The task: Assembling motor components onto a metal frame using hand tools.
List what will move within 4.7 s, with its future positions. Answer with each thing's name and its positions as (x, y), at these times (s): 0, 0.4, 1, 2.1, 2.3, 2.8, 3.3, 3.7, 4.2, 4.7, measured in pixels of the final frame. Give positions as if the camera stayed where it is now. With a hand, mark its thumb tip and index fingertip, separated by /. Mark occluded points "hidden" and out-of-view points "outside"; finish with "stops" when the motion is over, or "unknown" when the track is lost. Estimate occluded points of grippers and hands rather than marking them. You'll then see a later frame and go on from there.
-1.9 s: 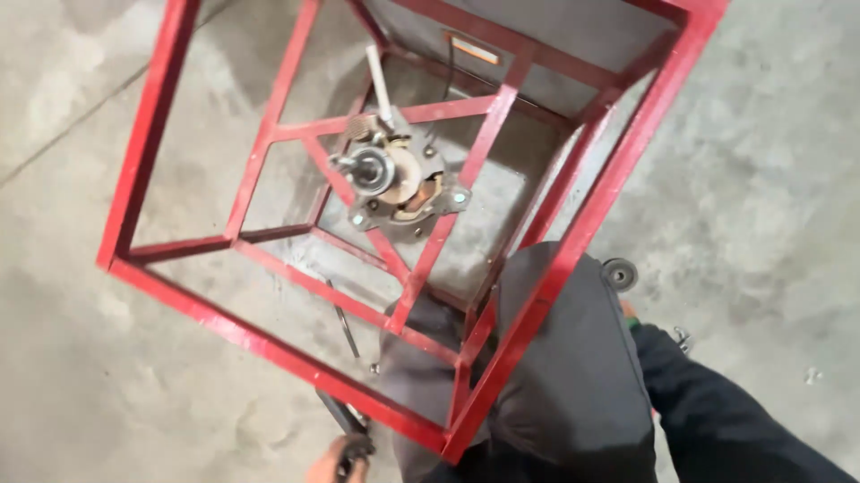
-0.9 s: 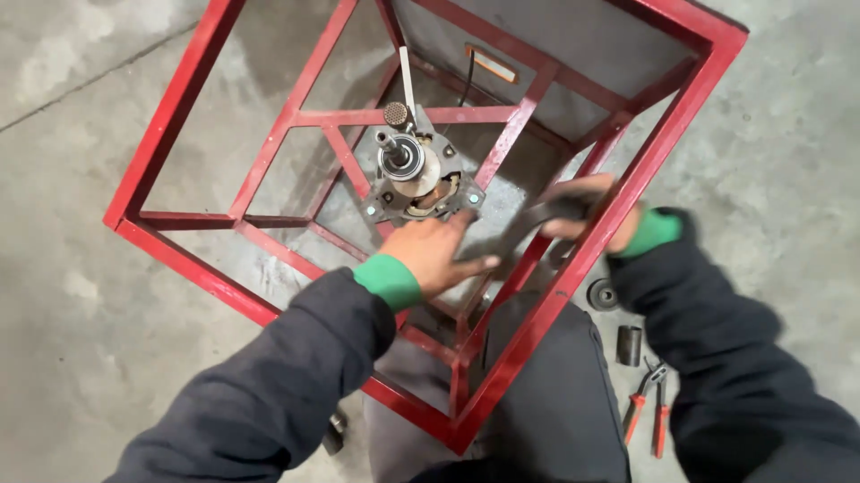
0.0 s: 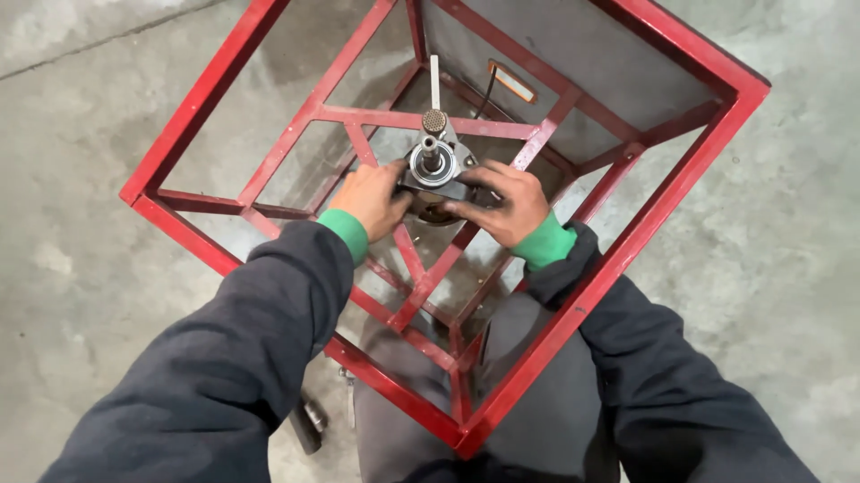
dark metal pry tool with black handle: (419, 184) (415, 184) (421, 191) (422, 186) (418, 185) (405, 191) (400, 195) (402, 195) (400, 217) (414, 194)
dark metal pry tool with black handle: (476, 196) (476, 204) (504, 212) (490, 194) (490, 192) (476, 190) (469, 197) (470, 193) (462, 199) (480, 182)
left hand: (409, 199)/(405, 174) (400, 193)/(399, 156) (412, 198)/(405, 162) (423, 197)/(407, 178) (419, 205)/(411, 176) (410, 209)/(397, 193) (397, 209)/(390, 188) (397, 214)/(384, 193) (390, 229)/(389, 193) (412, 207)/(404, 183)
right hand: (453, 209)/(465, 177) (472, 214)/(480, 189) (501, 223)/(505, 225) (505, 188)/(508, 181) (498, 191)/(500, 186) (479, 189)/(496, 171) (476, 203)/(495, 175) (475, 207)/(488, 178) (471, 203)/(476, 177) (476, 202)/(478, 161)

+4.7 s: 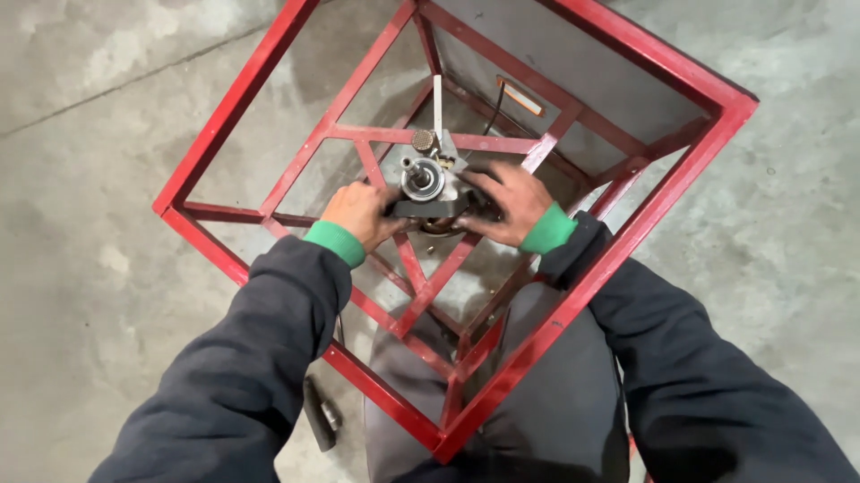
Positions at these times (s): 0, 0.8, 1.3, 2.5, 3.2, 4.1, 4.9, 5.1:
dark metal pry tool with black handle: (410, 208) (407, 209) (406, 211) (413, 207) (428, 205) (414, 204) (393, 193) (405, 197)
dark metal pry tool with black handle: (472, 199) (460, 211) (458, 204) (458, 194) (465, 200) (463, 190) (496, 206) (488, 206)
left hand: (407, 220)/(402, 197) (403, 224)/(408, 188) (405, 228)/(414, 192) (417, 217)/(409, 171) (412, 217)/(406, 198) (428, 221)/(418, 132) (383, 213)/(382, 194) (386, 217)/(384, 201)
right hand: (467, 217)/(469, 178) (446, 215)/(445, 200) (443, 213)/(436, 190) (447, 204)/(449, 178) (453, 219)/(460, 183) (467, 194)/(463, 167) (504, 209)/(520, 218) (497, 210)/(512, 214)

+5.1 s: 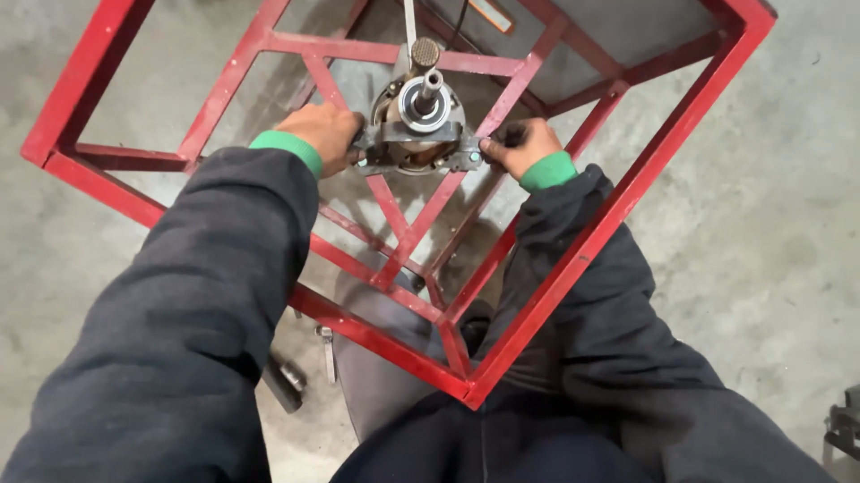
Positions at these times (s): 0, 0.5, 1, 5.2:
dark metal pry tool with black handle: (378, 134) (372, 138) (376, 136) (388, 163)
left hand: (358, 159)/(352, 139) (361, 159)/(349, 138) (358, 159)/(349, 137) (428, 89)/(444, 65)
right hand: (481, 145)/(495, 149) (487, 138)/(490, 142) (485, 139)/(490, 134) (474, 143)/(479, 136)

